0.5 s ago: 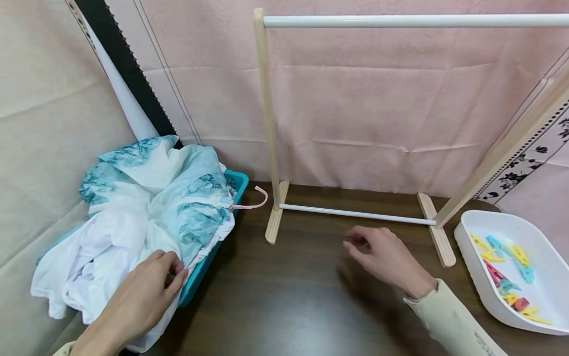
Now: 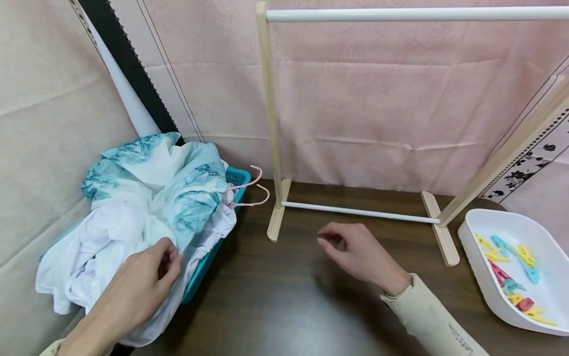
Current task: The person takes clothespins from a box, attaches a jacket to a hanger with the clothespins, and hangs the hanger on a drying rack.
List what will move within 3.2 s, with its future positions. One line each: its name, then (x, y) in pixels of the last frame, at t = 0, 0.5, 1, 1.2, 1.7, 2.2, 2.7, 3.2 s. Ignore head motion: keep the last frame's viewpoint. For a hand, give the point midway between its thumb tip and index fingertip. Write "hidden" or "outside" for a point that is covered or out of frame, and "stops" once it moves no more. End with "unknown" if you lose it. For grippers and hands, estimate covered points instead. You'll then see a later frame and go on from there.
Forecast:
blue and white jacket on pink hanger: (164, 198) (165, 201) (168, 203) (169, 198) (179, 203) (191, 202) (210, 206) (242, 214)
left hand: (179, 263) (192, 254) (206, 267) (192, 250) (179, 210) (186, 183) (204, 188) (213, 195)
right hand: (315, 241) (223, 246) (207, 246) (212, 245) (232, 251) (251, 253) (275, 260) (330, 273)

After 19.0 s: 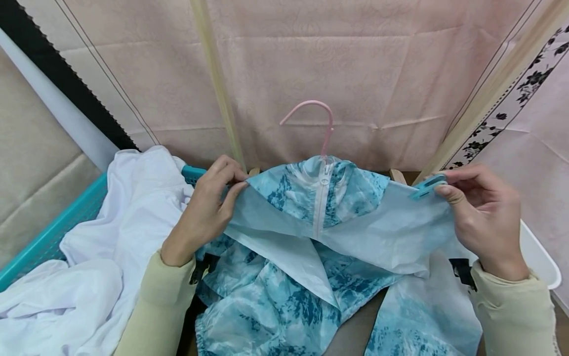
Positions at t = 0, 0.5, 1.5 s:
right hand: (436, 181) (430, 180) (479, 167)

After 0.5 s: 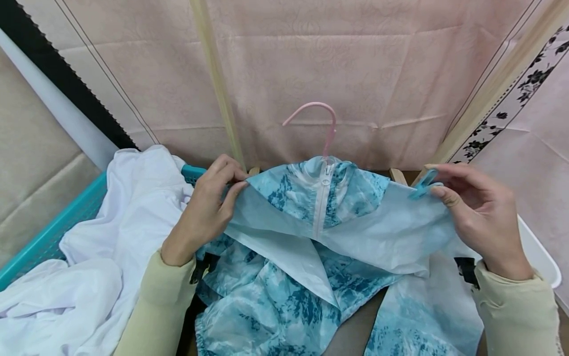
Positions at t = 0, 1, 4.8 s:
right hand: (430, 180) (480, 167) unknown

